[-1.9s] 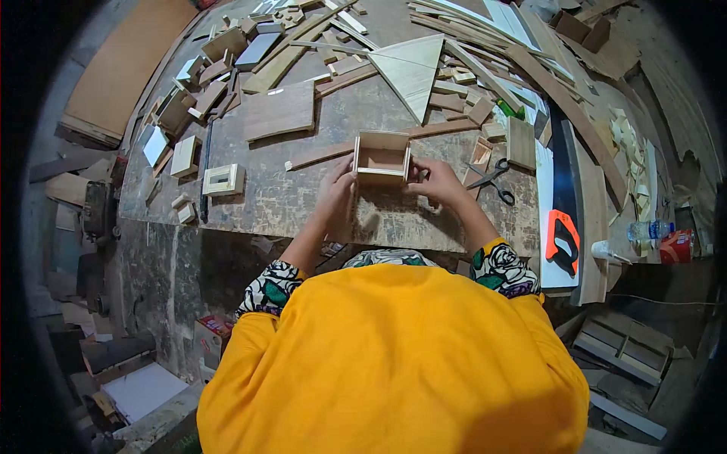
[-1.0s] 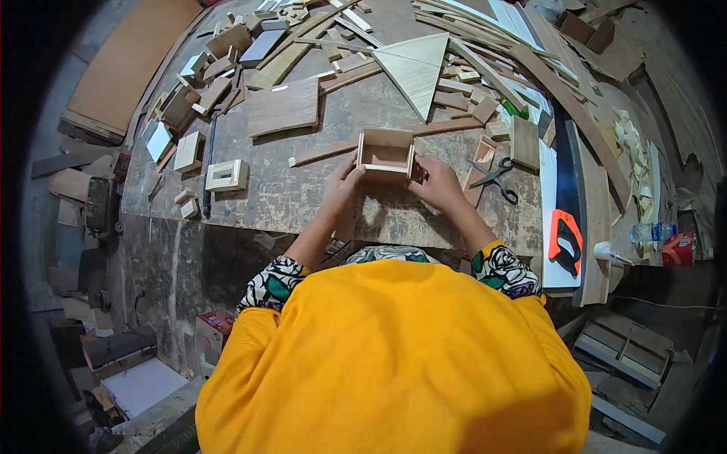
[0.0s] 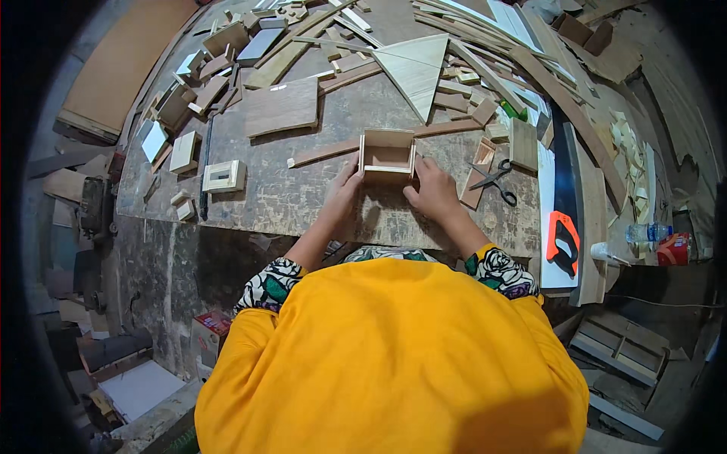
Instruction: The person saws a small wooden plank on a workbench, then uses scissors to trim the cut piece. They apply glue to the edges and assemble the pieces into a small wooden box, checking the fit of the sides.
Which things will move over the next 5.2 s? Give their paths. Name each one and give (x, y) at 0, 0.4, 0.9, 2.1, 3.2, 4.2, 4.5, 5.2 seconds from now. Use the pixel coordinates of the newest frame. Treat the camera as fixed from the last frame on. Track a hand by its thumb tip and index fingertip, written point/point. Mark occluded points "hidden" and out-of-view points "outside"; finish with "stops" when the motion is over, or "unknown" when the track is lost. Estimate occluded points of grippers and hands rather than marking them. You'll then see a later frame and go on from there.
small wooden side panel: (412, 159) (415, 159) (415, 159) (414, 159) (424, 157) stops
left hand: (359, 173)/(361, 156) (361, 174)/(361, 156) (361, 175)/(360, 155) (362, 187)/(358, 166) stops
right hand: (409, 188)/(418, 162) (422, 177)/(418, 155) (418, 163)/(416, 143) (414, 184)/(417, 133) (421, 185)/(426, 134) (426, 185)/(431, 136) stops

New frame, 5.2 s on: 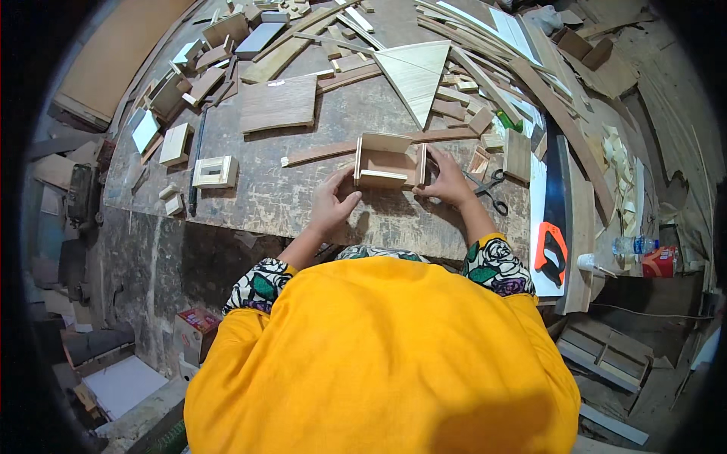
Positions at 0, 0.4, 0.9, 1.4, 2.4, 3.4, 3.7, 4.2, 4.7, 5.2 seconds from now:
right hand: (416, 192)/(427, 143) (415, 194)/(425, 145) (414, 195)/(426, 146) (414, 194)/(425, 147) (418, 186)/(433, 145) (410, 165)/(412, 145) (412, 164)/(408, 148) (413, 172)/(411, 155) (411, 194)/(413, 170) (410, 199)/(417, 169)

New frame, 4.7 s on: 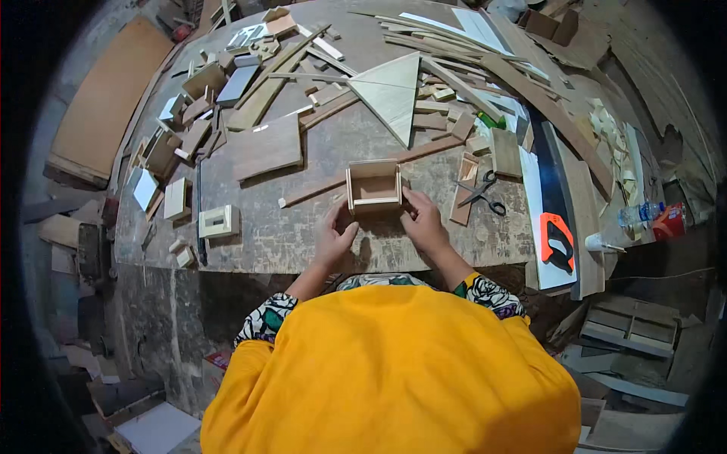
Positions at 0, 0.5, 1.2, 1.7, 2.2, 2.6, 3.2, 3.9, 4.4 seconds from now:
small wooden side panel: (399, 186) (399, 185) (420, 186) (514, 234) (522, 234) (517, 225) (524, 237) (537, 250) (538, 252)
glue applicator stick: (611, 247) (611, 247) (611, 247) (611, 247) (611, 247) (611, 247) (626, 249) (596, 248) (579, 239)
left hand: (355, 227)/(347, 201) (352, 219)/(346, 192) (357, 236)/(353, 210) (515, 265)/(503, 207) (528, 259)/(518, 213) (519, 233)/(514, 207) (524, 235)/(522, 223) (534, 243)/(534, 245) (534, 247)/(534, 247)
right hand: (407, 213)/(404, 189) (407, 217)/(408, 188) (425, 187)/(421, 191) (524, 240)/(513, 234) (545, 254)/(539, 255) (613, 253)/(621, 245) (632, 250)/(632, 247) (612, 247)/(611, 242) (596, 236)/(594, 230)

